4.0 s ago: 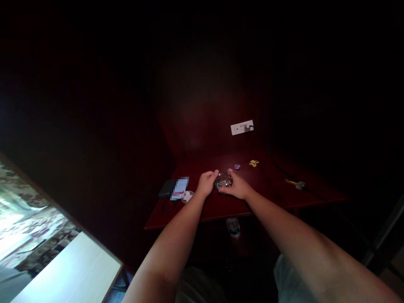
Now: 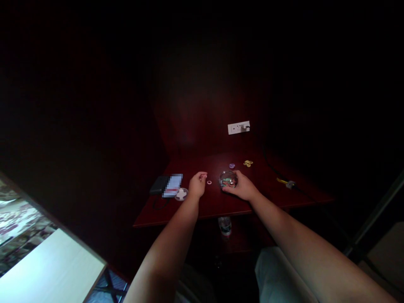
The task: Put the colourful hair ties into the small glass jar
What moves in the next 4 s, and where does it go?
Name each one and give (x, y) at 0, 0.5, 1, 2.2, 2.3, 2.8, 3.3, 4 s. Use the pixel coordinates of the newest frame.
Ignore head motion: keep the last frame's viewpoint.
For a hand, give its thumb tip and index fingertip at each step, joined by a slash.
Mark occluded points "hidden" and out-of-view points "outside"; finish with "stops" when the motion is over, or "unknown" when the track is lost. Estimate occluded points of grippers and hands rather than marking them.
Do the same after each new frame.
pink hair ties: (210, 182) (209, 182) (211, 173) (221, 171) stops
left hand: (207, 176)/(208, 174) (210, 182)/(211, 183) (214, 172)/(214, 173) (223, 174)/(224, 172) stops

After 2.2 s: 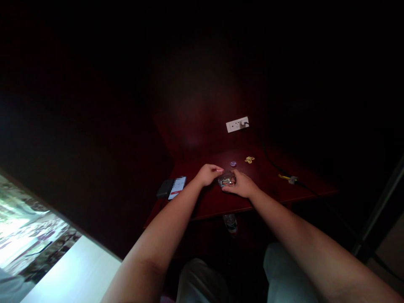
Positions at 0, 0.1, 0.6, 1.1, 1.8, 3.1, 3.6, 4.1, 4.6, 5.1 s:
pink hair ties: (221, 171) (220, 171) (223, 174) (221, 171) (222, 172) (224, 175) (224, 173) (227, 183) (226, 182) (228, 179)
left hand: (223, 173)/(224, 171) (223, 173)/(224, 171) (223, 174)/(225, 171) (222, 173)/(222, 170) (223, 173)/(224, 172) (223, 173)/(224, 172) (225, 173)/(224, 172) (222, 166)/(225, 166) (226, 169)/(227, 165) (222, 166)/(222, 161)

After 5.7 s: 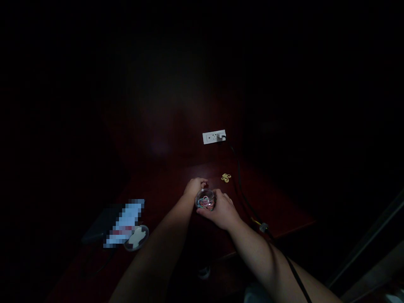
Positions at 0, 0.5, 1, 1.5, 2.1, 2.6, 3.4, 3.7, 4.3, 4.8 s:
purple hair ties: (205, 183) (187, 191) (199, 192) (186, 197) (186, 198) (198, 195) stops
left hand: (205, 184)/(208, 181) (191, 190)/(193, 186) (201, 197)/(204, 194) (189, 196)/(191, 192) (189, 194)/(190, 190) (201, 195)/(203, 191) (203, 192)/(203, 189) (202, 191)/(202, 187) (199, 186)/(198, 193) (203, 194)/(195, 198)

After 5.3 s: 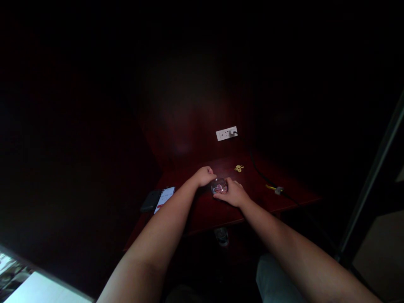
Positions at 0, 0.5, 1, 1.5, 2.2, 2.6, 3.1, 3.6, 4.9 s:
small clear glass jar: (220, 187) (220, 187) (220, 187) (219, 186) (220, 186) (220, 187) (220, 187) (221, 187) (231, 189)
purple hair ties: (213, 176) (214, 178) (216, 180) (218, 179) (216, 179) (217, 179) (218, 180) (223, 186) hidden
left hand: (215, 177)/(213, 177) (211, 173)/(216, 178) (217, 177)/(216, 177) (222, 173)/(219, 180) (218, 181)/(219, 177) (216, 179)/(219, 176) (217, 181)/(217, 177) (212, 172)/(213, 171) (241, 171)/(241, 170)
right hand: (215, 196)/(224, 184) (215, 196)/(224, 184) (215, 196)/(224, 184) (215, 195)/(223, 183) (215, 196)/(224, 184) (216, 196)/(224, 184) (216, 195)/(224, 184) (217, 196)/(226, 182) (226, 197)/(234, 184)

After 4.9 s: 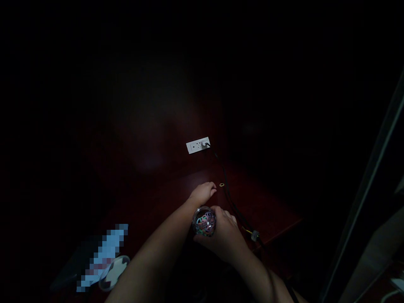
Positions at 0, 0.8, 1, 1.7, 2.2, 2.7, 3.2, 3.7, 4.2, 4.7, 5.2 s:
small clear glass jar: (205, 222) (204, 219) (196, 221) (184, 223) stops
yellow hair ties: (217, 186) (201, 198) (176, 213) (172, 221) (173, 218) (174, 223) (174, 222) (177, 222) (177, 222) (177, 222) hidden
left hand: (216, 190)/(217, 188) (203, 195)/(200, 199) (189, 200)/(185, 205) (184, 202)/(180, 205) (187, 201)/(180, 206) (187, 207)/(181, 209) (189, 199)/(184, 209) (190, 200)/(187, 209) (190, 204)/(187, 211) (187, 199)/(186, 209) (184, 192)/(184, 205)
right hand: (199, 238)/(209, 213) (196, 235)/(210, 213) (186, 236)/(202, 214) (176, 240)/(192, 217) stops

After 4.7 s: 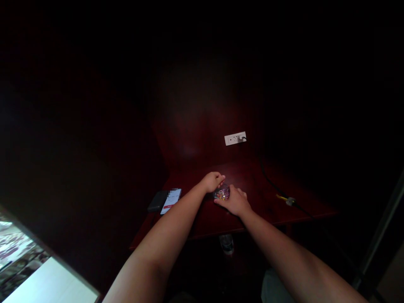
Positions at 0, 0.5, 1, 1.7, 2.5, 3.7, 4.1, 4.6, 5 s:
yellow hair ties: (221, 184) hidden hidden hidden (218, 182) (224, 197) stops
left hand: (226, 176)/(224, 183) (224, 170)/(222, 180) (223, 166)/(221, 178) (216, 181)/(219, 179) (225, 186)/(220, 187) (222, 182)/(219, 187) (218, 181)/(222, 187) (214, 182)/(214, 177) (205, 187)/(204, 186)

